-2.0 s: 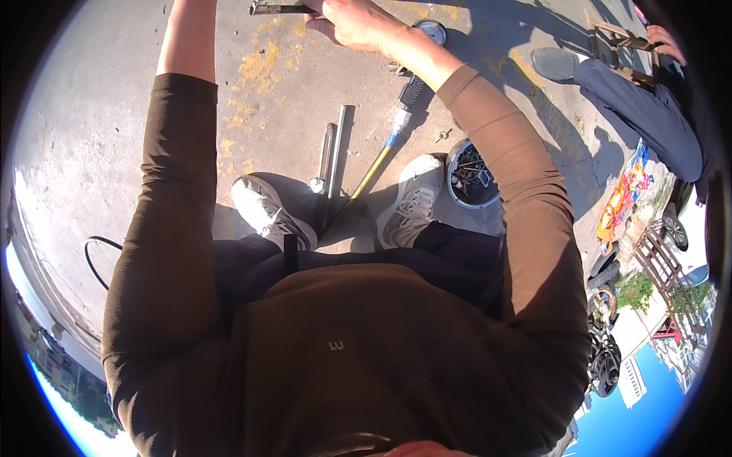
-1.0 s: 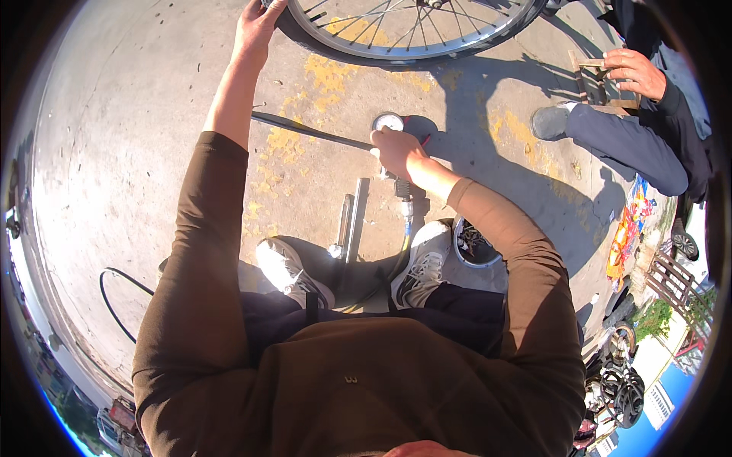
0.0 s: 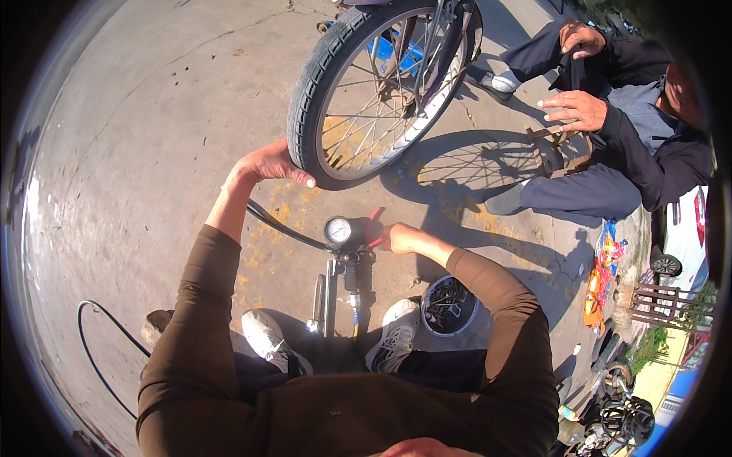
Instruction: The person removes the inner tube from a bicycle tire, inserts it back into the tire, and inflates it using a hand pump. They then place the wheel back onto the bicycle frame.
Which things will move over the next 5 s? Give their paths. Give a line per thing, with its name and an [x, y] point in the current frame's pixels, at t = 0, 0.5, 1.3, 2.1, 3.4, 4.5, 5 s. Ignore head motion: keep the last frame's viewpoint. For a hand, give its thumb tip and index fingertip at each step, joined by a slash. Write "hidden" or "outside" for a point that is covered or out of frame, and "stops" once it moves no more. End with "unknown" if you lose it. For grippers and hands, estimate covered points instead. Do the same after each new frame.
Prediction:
bicycle front wheel: [387, 89] [437, 105] [439, 102] [442, 104] [396, 168] [338, 136] [313, 126]
left hand: [315, 187]/[324, 152] [397, 237]/[418, 198] [425, 157]/[434, 163] [432, 149]/[435, 151] [389, 155]/[390, 158] [312, 150]/[316, 157] [250, 138]/[280, 145]
right hand: [381, 247]/[385, 240] [443, 171]/[429, 172] [474, 121]/[463, 123] [474, 100]/[462, 110] [431, 89]/[423, 93] [445, 325]/[439, 312] [458, 316]/[456, 314]

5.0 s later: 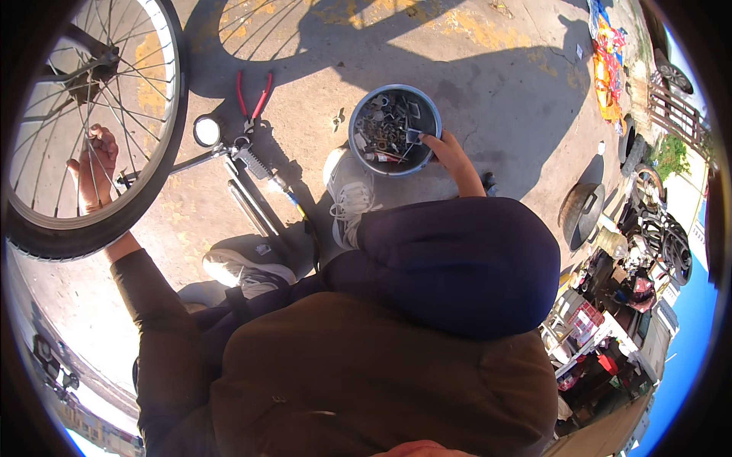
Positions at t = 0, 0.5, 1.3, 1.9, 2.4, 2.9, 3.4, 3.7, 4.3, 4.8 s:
bicycle front wheel: [94, 97] [75, 154] stops
metal bowl of small parts: [395, 130] [373, 100] [318, 90] [324, 96] [320, 98] stops
left hand: [68, 168]/[98, 130] [134, 181]/[141, 178] [300, 123]/[306, 112] [293, 129]/[285, 106] [300, 128]/[300, 115] stops
right hand: [425, 136]/[424, 133] [409, 117]/[402, 116] [359, 104]/[361, 105] [347, 113]/[337, 111] [349, 119]/[343, 122] [357, 95]/[360, 88] [357, 96]/[357, 92] [346, 96]/[341, 89] [326, 131]/[311, 120] [349, 144]/[332, 131]

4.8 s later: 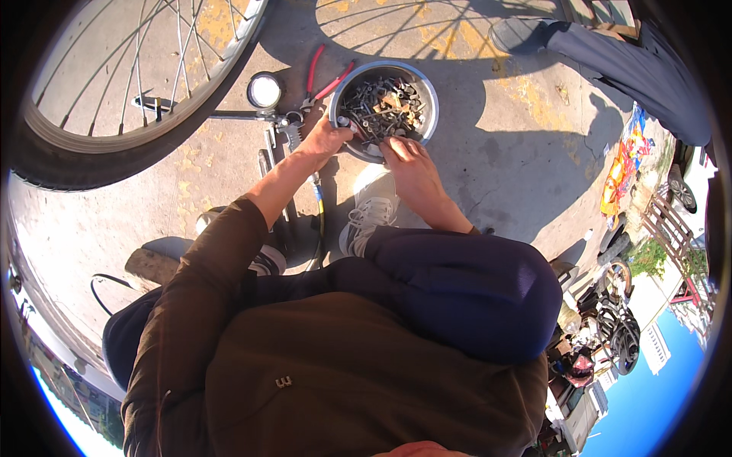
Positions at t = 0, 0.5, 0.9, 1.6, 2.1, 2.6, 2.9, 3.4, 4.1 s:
metal bowl of small parts: [383, 111] [383, 111] [383, 107] [395, 108] [390, 109] [391, 109] [398, 112] [404, 116] [403, 116]
left hand: [354, 132]/[356, 116] [354, 133]/[355, 114] [355, 123]/[350, 102] [355, 119]/[358, 85] [352, 122]/[351, 96] [354, 122]/[350, 92] [361, 126]/[350, 89] [366, 126]/[359, 86] [365, 124]/[361, 87]
right hand: [395, 163]/[385, 144] [425, 117]/[426, 100] [428, 98]/[438, 95] [414, 128]/[409, 125] [412, 133]/[404, 131] [428, 124]/[436, 124] [402, 94]/[397, 86] [404, 90]/[403, 88] [403, 90]/[409, 92]

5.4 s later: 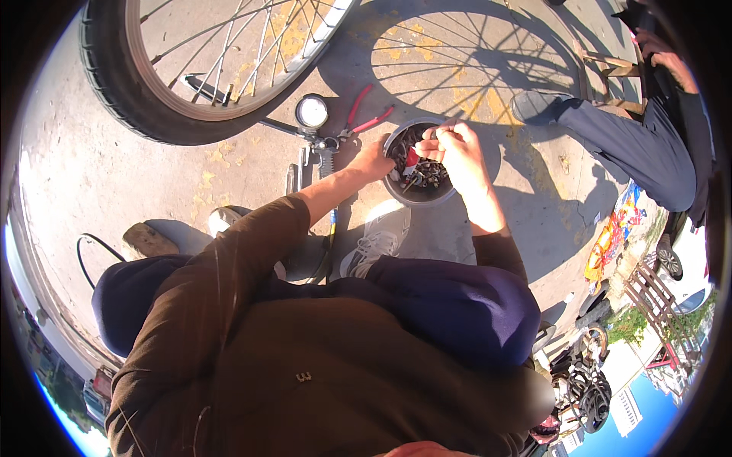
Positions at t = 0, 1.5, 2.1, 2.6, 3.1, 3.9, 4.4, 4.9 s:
flat steel tire lever: [304, 171] [304, 171] [304, 171] [304, 171] [304, 171] [304, 171] [280, 188] [267, 193]
slim steel tire lever: [291, 179] [291, 179] [291, 179] [291, 179] [291, 179] [291, 179] [277, 194] [265, 196]
left hand: [389, 161]/[392, 136] [401, 158]/[400, 148] [406, 154]/[398, 147] [399, 156]/[399, 144] [410, 161]/[399, 146] [297, 207]/[299, 205] [285, 204]/[285, 203] [277, 208]/[273, 206]
right hand: [440, 127]/[435, 130] [246, 78]/[259, 87] [238, 74]/[251, 85] [235, 75]/[248, 86] [236, 79]/[245, 87] [256, 86]/[252, 92] [248, 88]/[250, 86] [282, 84]/[303, 89]

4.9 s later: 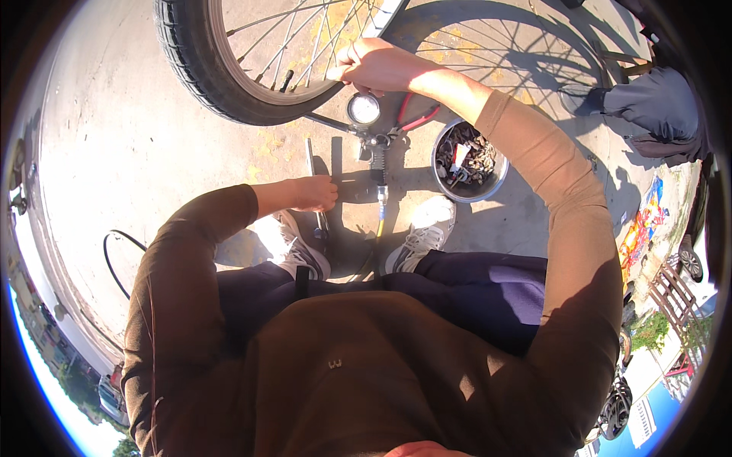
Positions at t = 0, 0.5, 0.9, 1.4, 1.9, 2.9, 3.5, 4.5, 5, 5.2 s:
metal bowl of small parts: [470, 159] [470, 159] [470, 159] [470, 159] [470, 159] [522, 234] [538, 290] [556, 282] [567, 277] [567, 277]
red-handled pliers: [412, 118] [407, 104] [449, 72] [579, 167] [491, 305] [488, 329] hidden hidden hidden hidden
flat steel tire lever: [316, 189] [300, 202] [422, 123] [623, 222] [531, 312] hidden hidden hidden hidden hidden
slim steel tire lever: [313, 192] [290, 203] [369, 128] [607, 207] [511, 307] hidden hidden hidden hidden hidden
small metal part: hidden hidden hidden hidden hidden [456, 183] [456, 183] [424, 168] [513, 227] hidden
left hand: [322, 205]/[318, 203] [281, 211]/[282, 202] [364, 148]/[351, 155] [466, 184]/[470, 166] [413, 155]/[410, 154] [326, 197]/[337, 182] [312, 195]/[319, 182] [259, 287]/[263, 262] [256, 301]/[277, 274] [263, 294]/[283, 269]
right hand: [341, 80]/[360, 86] [409, 123]/[412, 120] [449, 85]/[448, 100] [541, 161]/[525, 169] [478, 299]/[470, 307] [489, 249]/[483, 242] [522, 284]/[521, 277] [415, 180]/[421, 172] [506, 230]/[510, 230] [554, 272]/[561, 277]

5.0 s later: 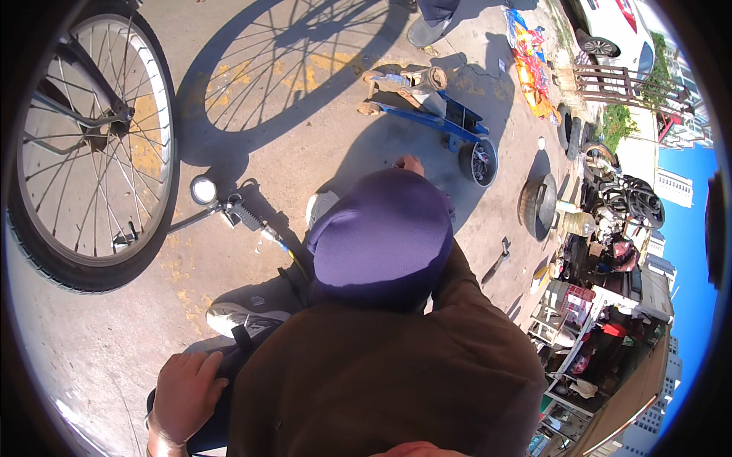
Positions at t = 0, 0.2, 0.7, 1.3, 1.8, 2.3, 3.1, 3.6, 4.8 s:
tire inflator with pressure gauge and hose: [226, 207] [226, 207] [226, 207] [248, 198] [227, 248] [262, 275] [282, 434] [342, 435] outside
left hand: [223, 383]/[217, 356] [222, 375]/[217, 350] [234, 363]/[227, 358] [201, 418]/[179, 393] [237, 408]/[223, 393] [324, 335]/[320, 325] outside [509, 422]/[506, 415] outside
right hand: [398, 170]/[402, 167] [471, 164]/[481, 162] [252, 225]/[238, 217] [210, 208]/[198, 204] [219, 279]/[218, 270] [279, 299]/[273, 303] outside/[270, 441] outside/[276, 451] outside

